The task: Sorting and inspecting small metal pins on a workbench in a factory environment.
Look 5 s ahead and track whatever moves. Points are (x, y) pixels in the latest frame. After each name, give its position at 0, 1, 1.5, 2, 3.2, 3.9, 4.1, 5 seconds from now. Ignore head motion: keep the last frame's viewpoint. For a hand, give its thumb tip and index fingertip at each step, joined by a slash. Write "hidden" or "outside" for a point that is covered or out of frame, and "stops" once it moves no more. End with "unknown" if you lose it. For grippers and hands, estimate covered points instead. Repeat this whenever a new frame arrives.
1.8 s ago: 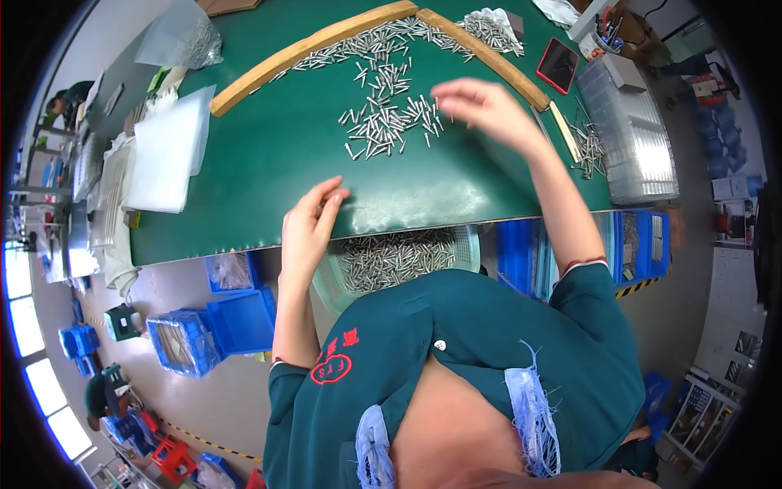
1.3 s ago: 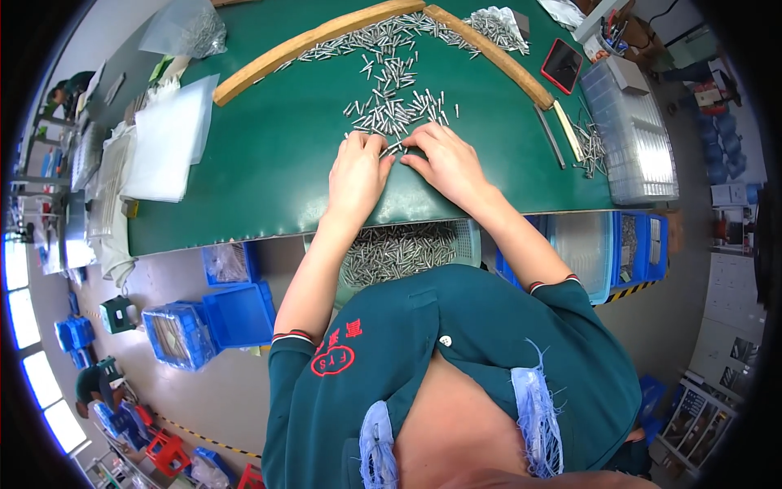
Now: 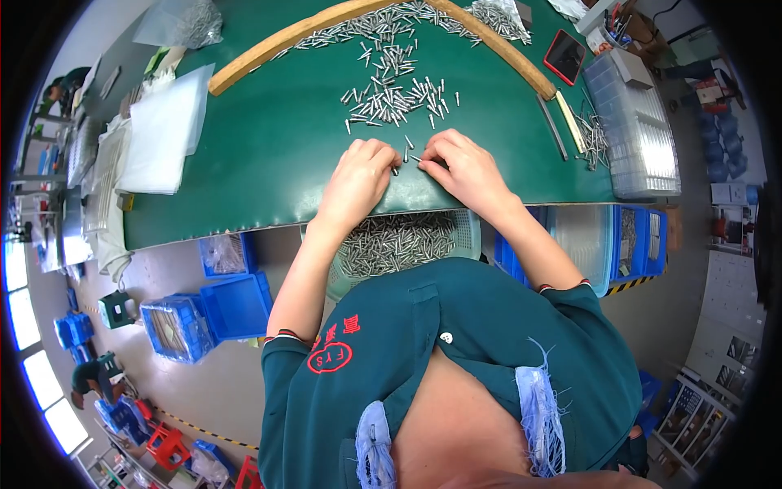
bunch of small metal pins: (404, 156) (402, 171) (408, 168) (410, 176) (414, 216) (408, 217) (407, 216) (413, 210)
left hand: (387, 168)/(393, 161) (383, 181)/(375, 175) (392, 181)/(388, 169) (397, 187)/(396, 178) (412, 221)/(428, 218) (405, 221)/(422, 225) (405, 221)/(421, 224) (391, 211)/(408, 214)
right hand: (426, 167)/(429, 160) (413, 162)/(408, 145) (430, 171)/(424, 162) (412, 186)/(406, 167) (424, 221)/(407, 192) (418, 221)/(402, 201) (417, 220)/(404, 207) (419, 198)/(408, 200)

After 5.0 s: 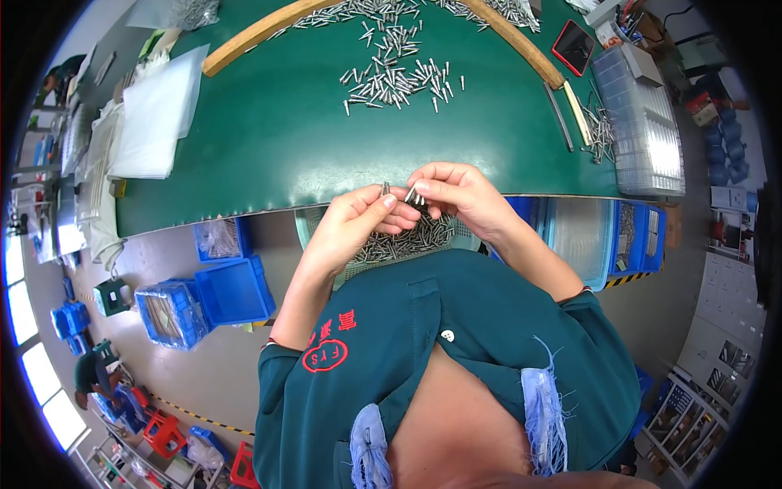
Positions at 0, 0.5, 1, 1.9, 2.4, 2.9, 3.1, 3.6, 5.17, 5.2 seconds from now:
bunch of small metal pins: (413, 196) (409, 220) hidden hidden hidden hidden hidden hidden hidden hidden
bunch of small metal pins: hidden hidden hidden hidden hidden (396, 120) (391, 137) (394, 152) (397, 162) (396, 162)
small metal pin: (386, 188) (370, 185) (403, 193) hidden hidden hidden hidden hidden hidden hidden
left hand: (390, 196)/(408, 199) (373, 191)/(393, 190) (399, 216)/(408, 210) (344, 208)/(356, 197) (358, 121)/(345, 99) (388, 139)/(391, 124) (387, 152)/(386, 131) (377, 165)/(380, 147) (388, 174)/(381, 159) (389, 175)/(382, 159)
right hand: (420, 183)/(408, 185) (414, 220)/(409, 212) (404, 180)/(399, 192) (523, 1)/(520, 4) (422, 124)/(415, 103) (412, 133)/(408, 122) (415, 143)/(412, 136) (401, 159)/(397, 142) (411, 176)/(406, 151) (411, 175)/(406, 150)

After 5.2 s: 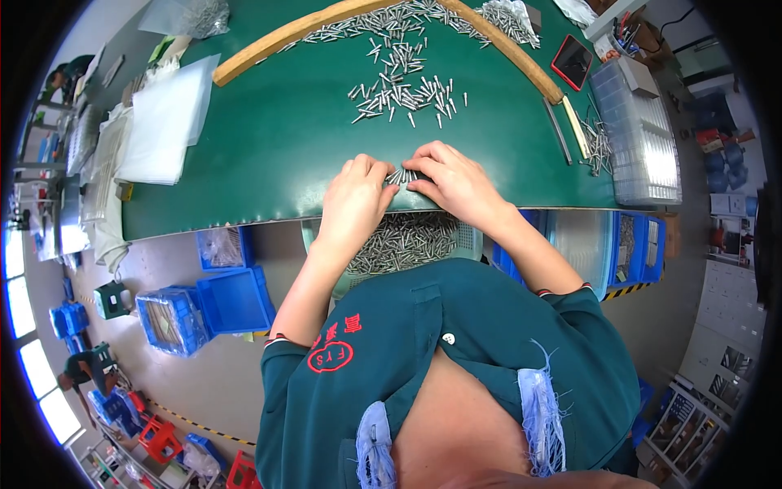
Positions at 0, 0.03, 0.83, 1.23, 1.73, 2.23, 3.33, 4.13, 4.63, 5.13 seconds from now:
bunch of small metal pins: (401, 176) (401, 176) (408, 181) (411, 191) (419, 210) (415, 217) (410, 221) (429, 200) hidden hidden
left hand: (392, 187)/(386, 173) (393, 188)/(386, 173) (396, 190)/(386, 187) (398, 220)/(413, 221) (413, 214)/(433, 218) (412, 221)/(428, 221) (408, 224)/(424, 229) (352, 201)/(366, 186) (354, 137)/(351, 120) (402, 139)/(406, 117)
right hand: (414, 190)/(410, 165) (414, 189)/(409, 165) (410, 191)/(407, 171) (412, 197)/(408, 184) (430, 220)/(414, 201) (423, 224)/(403, 191) (415, 229)/(407, 216) (426, 185)/(416, 197) (442, 142)/(444, 133) (435, 133)/(429, 119)

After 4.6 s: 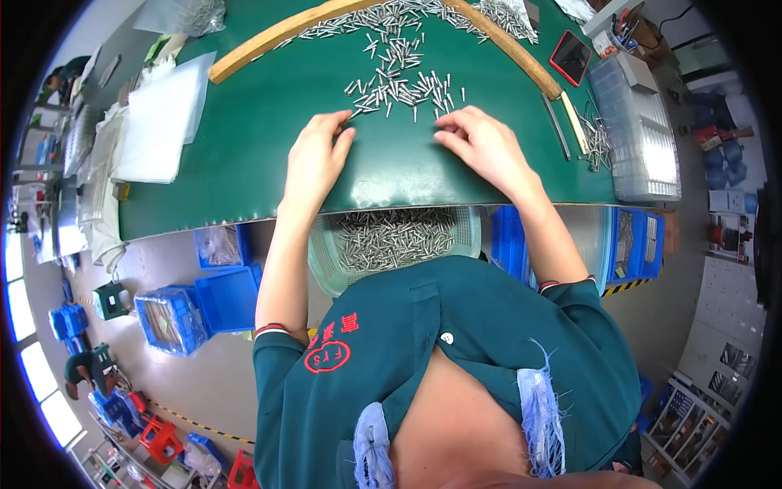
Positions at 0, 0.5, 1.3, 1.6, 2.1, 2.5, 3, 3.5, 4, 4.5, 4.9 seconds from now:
bunch of small metal pins: hidden (413, 117) (410, 144) (420, 139) (420, 139) (420, 139) (420, 139) (420, 144) (412, 138) (421, 139) (408, 140)
left hand: (351, 132)/(348, 116) (399, 134)/(404, 112) (382, 181)/(383, 168) (313, 321)/(318, 335) (314, 302)/(317, 314) (312, 294)/(312, 304) (311, 326)/(309, 332) (319, 253)/(326, 258) (395, 144)/(400, 121) (399, 145)/(393, 137) (392, 148)/(379, 142)
right hand: (440, 137)/(442, 128) (433, 128)/(426, 114) (433, 160)/(432, 145) (445, 158)/(442, 142) (450, 164)/(444, 148) (451, 159)/(445, 146) (452, 156)/(445, 145) (435, 162)/(435, 155) (420, 153)/(417, 142) (508, 7)/(516, 3) (442, 144)/(433, 122)

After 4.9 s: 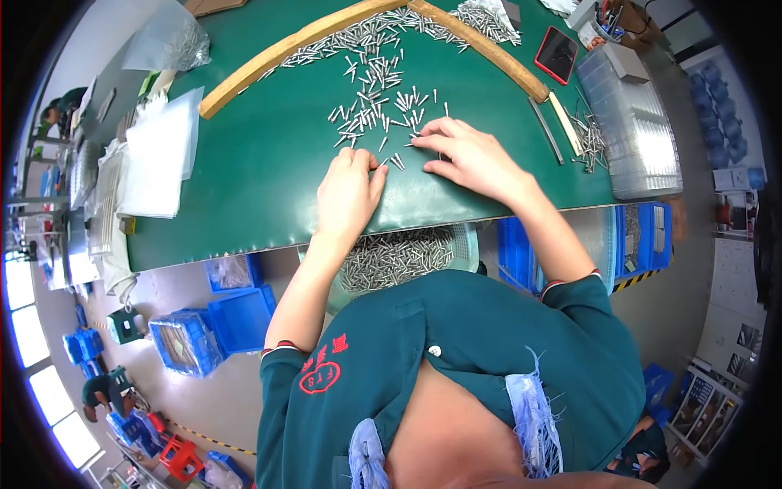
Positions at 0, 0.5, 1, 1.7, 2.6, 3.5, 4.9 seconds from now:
bunch of small metal pins: (396, 161) (398, 171) (392, 184) (399, 185) (395, 195) (398, 199) (411, 227)
left hand: (381, 171)/(368, 166) (390, 181)/(379, 171) (384, 203)/(376, 184) (394, 199)/(387, 181) (380, 205)/(376, 192) (382, 216)/(373, 205) (406, 232)/(426, 234)
right hand: (429, 162)/(418, 140) (411, 186)/(418, 177) (434, 196)/(437, 183) (425, 187)/(425, 179) (416, 199)/(405, 187) (404, 214)/(395, 185) (419, 235)/(401, 217)

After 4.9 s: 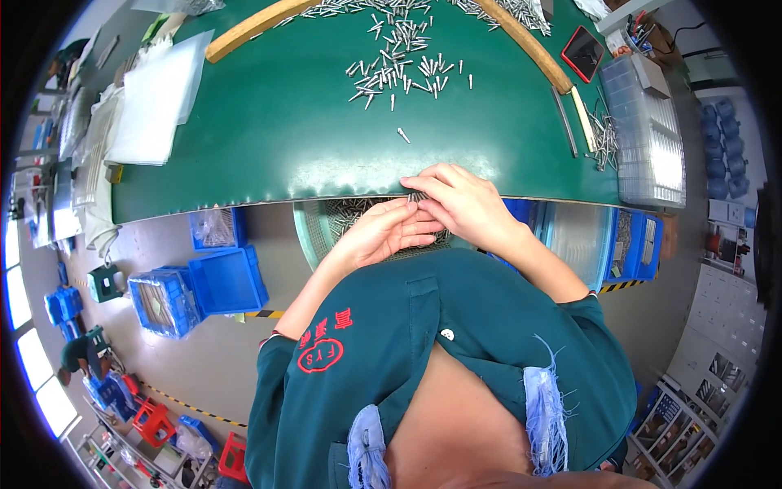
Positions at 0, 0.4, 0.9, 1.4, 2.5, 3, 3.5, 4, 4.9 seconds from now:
bunch of small metal pins: (417, 196) (413, 198) (411, 202) (413, 206) (403, 212) hidden hidden hidden hidden
bunch of small metal pins: hidden hidden hidden hidden hidden hidden (405, 124) (401, 147) (405, 160)
left hand: (411, 201)/(430, 205) (408, 200)/(428, 200) (407, 204)/(429, 208) (410, 208)/(429, 209) (360, 196)/(373, 177) (361, 124)/(353, 105) (401, 129)/(398, 117) (388, 165)/(382, 139) (390, 171)/(387, 156)
right hand: (425, 205)/(409, 184) (422, 206)/(403, 175) (420, 211)/(402, 169) (422, 214)/(402, 188) (415, 199)/(406, 196) (430, 144)/(422, 132) (420, 128)/(418, 115) (409, 162)/(417, 151) (407, 172)/(406, 146)

